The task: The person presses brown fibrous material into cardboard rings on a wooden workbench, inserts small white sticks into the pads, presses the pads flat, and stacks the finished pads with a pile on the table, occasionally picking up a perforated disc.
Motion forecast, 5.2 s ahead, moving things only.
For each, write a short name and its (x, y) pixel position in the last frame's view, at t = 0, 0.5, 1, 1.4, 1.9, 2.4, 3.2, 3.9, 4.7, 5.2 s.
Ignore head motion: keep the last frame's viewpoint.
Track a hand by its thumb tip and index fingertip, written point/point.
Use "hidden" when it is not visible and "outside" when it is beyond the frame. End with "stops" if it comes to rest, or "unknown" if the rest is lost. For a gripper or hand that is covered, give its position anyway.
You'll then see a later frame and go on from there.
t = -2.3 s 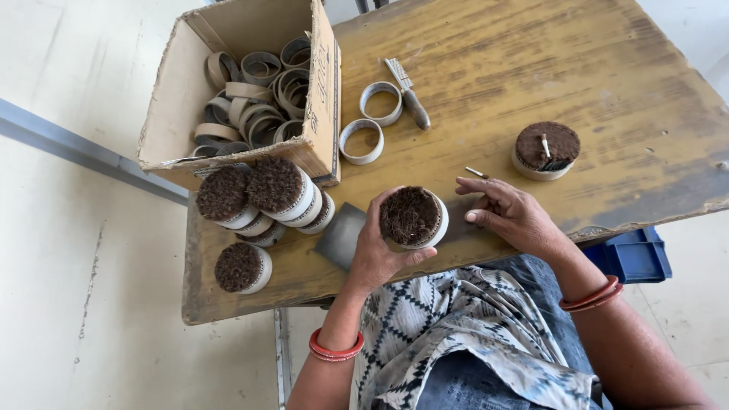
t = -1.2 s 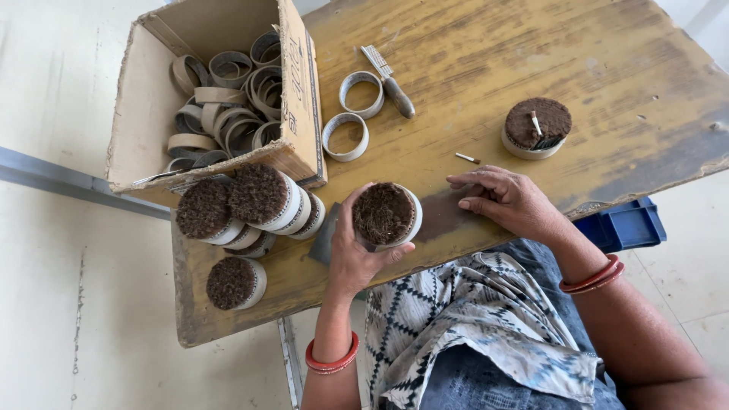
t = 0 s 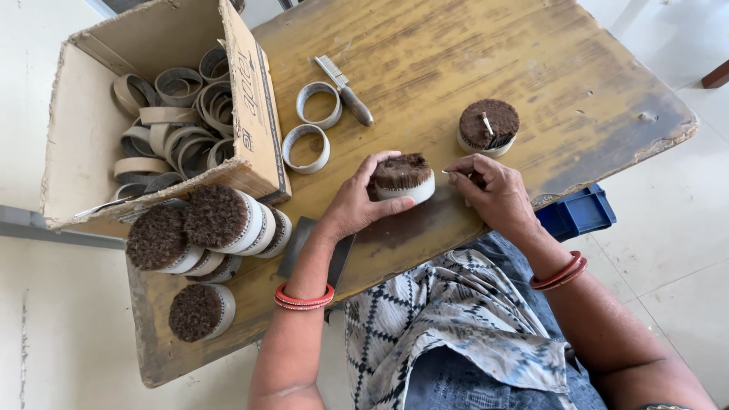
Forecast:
brown fibre bundle in white ring with perforated base: (402, 180) (388, 166) (409, 185) (410, 184) (408, 181) (401, 180) (410, 171) (409, 177) (322, 253) (326, 250)
small white stick with dark tip: (451, 172) (448, 175) (445, 185) (446, 182) (447, 181) (446, 178) (448, 167) (448, 170) (450, 182) (454, 175)
left hand: (412, 210)/(396, 156) (351, 151)/(389, 163) (409, 185)/(405, 163) (409, 187)/(404, 163) (405, 188)/(399, 159) (405, 206)/(393, 174) (411, 207)/(402, 167) (422, 211)/(402, 140) (357, 275)/(294, 231) (355, 261)/(299, 229)
right hand: (453, 178)/(453, 169) (454, 181)/(447, 170) (446, 190)/(434, 159) (448, 186)/(437, 160) (451, 184)/(439, 165) (454, 184)/(441, 163) (455, 174)/(448, 163) (455, 179)/(448, 166) (458, 186)/(450, 174) (462, 181)/(455, 167)

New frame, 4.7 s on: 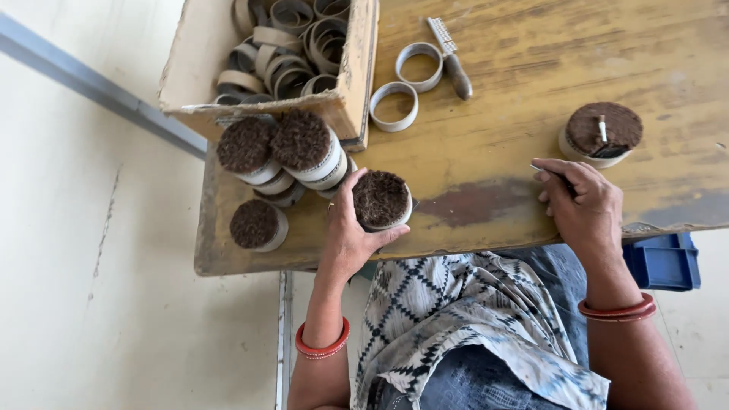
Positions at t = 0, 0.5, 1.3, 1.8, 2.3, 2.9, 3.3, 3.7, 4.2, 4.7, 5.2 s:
brown fibre bundle in white ring with perforated base: (382, 200) (386, 199) (401, 203) (404, 204) (408, 204) (422, 209) (396, 192) (396, 200) (401, 191) (399, 185) (381, 187)
small white stick with dark tip: (538, 169) (544, 163) (535, 167) (534, 172) (541, 173) (542, 172) (540, 170) (577, 170) hidden hidden hidden
left hand: (408, 232)/(362, 170) (411, 219)/(366, 171) (426, 224)/(386, 172) (428, 229)/(387, 173) (435, 227)/(375, 172) (425, 214)/(430, 187) (417, 212)/(387, 174) (419, 217)/(379, 169) (426, 210)/(379, 159) (423, 205)/(376, 151) (399, 212)/(352, 154)
right hand: (544, 176)/(539, 162) (551, 173)/(547, 156) (550, 171)/(545, 161) (548, 175)/(543, 167) (555, 177)/(550, 166) (557, 176)/(553, 166) (555, 175)/(551, 164) (591, 173)/(590, 163) (641, 148)/(627, 144) (607, 113)/(628, 110) (587, 204)/(571, 216)

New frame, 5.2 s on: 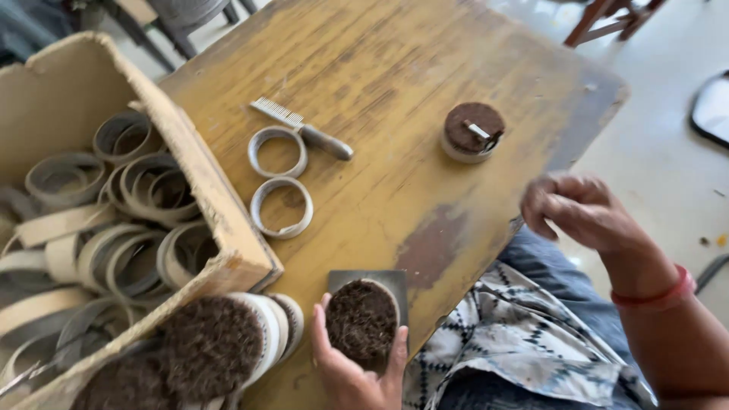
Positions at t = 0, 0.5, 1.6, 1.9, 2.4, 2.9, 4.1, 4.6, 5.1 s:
brown fibre bundle in white ring with perforated base: (363, 322) (375, 319) (414, 308) (419, 299) (424, 313) (422, 311) (387, 298) (418, 319) (424, 305)
left hand: (399, 331)/(307, 315) (409, 318)/(328, 301) (447, 309)/(363, 303) (453, 304)/(397, 284) (455, 319)/(366, 296) (464, 314)/(401, 292) (412, 294)/(351, 289) (478, 325)/(391, 299) (457, 312)/(382, 284)
right hand: (545, 204)/(535, 219) (460, 294)/(462, 302) (486, 292)/(478, 297) (482, 288)/(475, 293) stops

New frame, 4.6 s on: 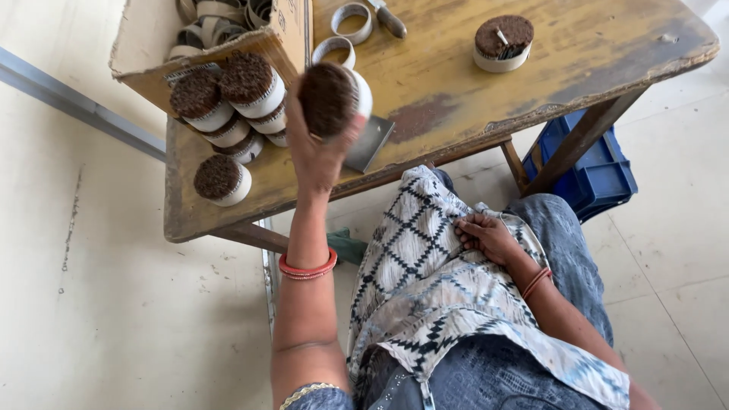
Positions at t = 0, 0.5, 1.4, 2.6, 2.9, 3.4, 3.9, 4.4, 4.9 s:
brown fibre bundle in white ring with perforated base: (334, 100) (363, 130) (342, 103) (354, 116) (353, 124) (358, 221) (366, 247) (417, 257) (416, 253)
left hand: (373, 131)/(327, 85) (383, 147)/(342, 100) (360, 115)/(321, 83) (384, 134)/(342, 92) (380, 136)/(338, 109) (302, 205)/(368, 189) (324, 263)/(373, 208) (385, 262)/(388, 228) (392, 261)/(396, 230)
right hand: (462, 221)/(454, 223) (461, 220)/(454, 222) (463, 220)/(457, 223) (464, 221)/(456, 223) (465, 220)/(457, 222) (466, 220)/(458, 222) (465, 222)/(457, 224) (434, 255)/(407, 210) (439, 242)/(417, 221)

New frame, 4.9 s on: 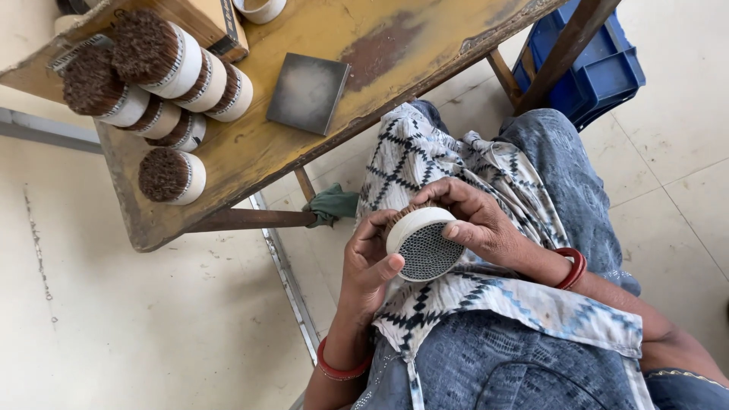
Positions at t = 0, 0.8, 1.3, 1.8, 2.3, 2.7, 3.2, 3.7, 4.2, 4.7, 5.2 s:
brown fibre bundle in white ring with perforated base: (425, 241) (427, 240) (431, 234) (428, 237) (427, 232) (428, 236) (418, 231) (414, 225) (419, 219) (413, 225) (374, 199)
left hand: (398, 257)/(397, 214) (420, 246)/(410, 215) (420, 246)/(412, 211) (418, 244)/(411, 216) (424, 251)/(409, 214) (436, 269)/(415, 231) (423, 267)/(399, 195) (427, 264)/(391, 189) (430, 262)/(391, 192) (409, 230)/(398, 202) (373, 223)/(354, 187)
right hand: (450, 230)/(419, 203) (437, 243)/(421, 208) (444, 218)/(427, 196) (443, 235)/(425, 204) (444, 253)/(425, 199) (444, 255)/(433, 216) (437, 253)/(434, 231) (446, 265)/(421, 186) (443, 241)/(424, 178) (439, 222)/(425, 214) (453, 206)/(423, 206)

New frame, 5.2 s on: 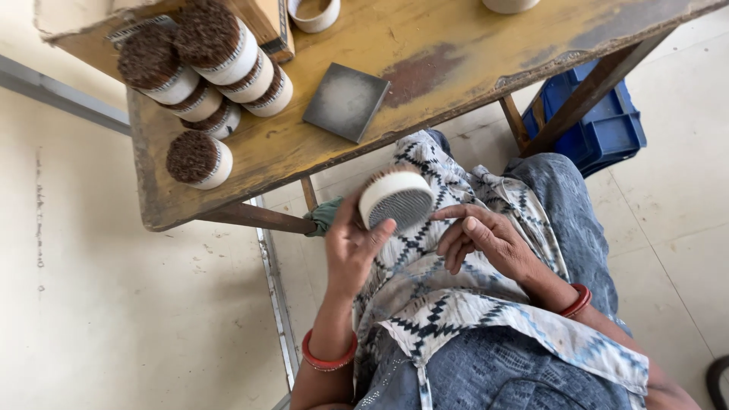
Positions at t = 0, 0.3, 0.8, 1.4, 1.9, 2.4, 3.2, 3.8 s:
brown fibre bundle in white ring with perforated base: (395, 200) (344, 102) (353, 96) (360, 105) (356, 102) (354, 101) (348, 171) (335, 200)
left hand: (391, 223)/(376, 187) (371, 138)/(333, 95) (380, 117)/(326, 68) (391, 123)/(338, 77) (382, 116)/(332, 73) (381, 116)/(314, 72) (295, 167)/(359, 142) (291, 207)/(333, 169)
right hand: (470, 219)/(438, 217) (469, 213)/(451, 215) (482, 213)/(468, 212) (483, 208)/(470, 207) (485, 205)/(471, 204) (488, 206)/(474, 205) (483, 207)/(469, 206) (481, 203)/(468, 202)

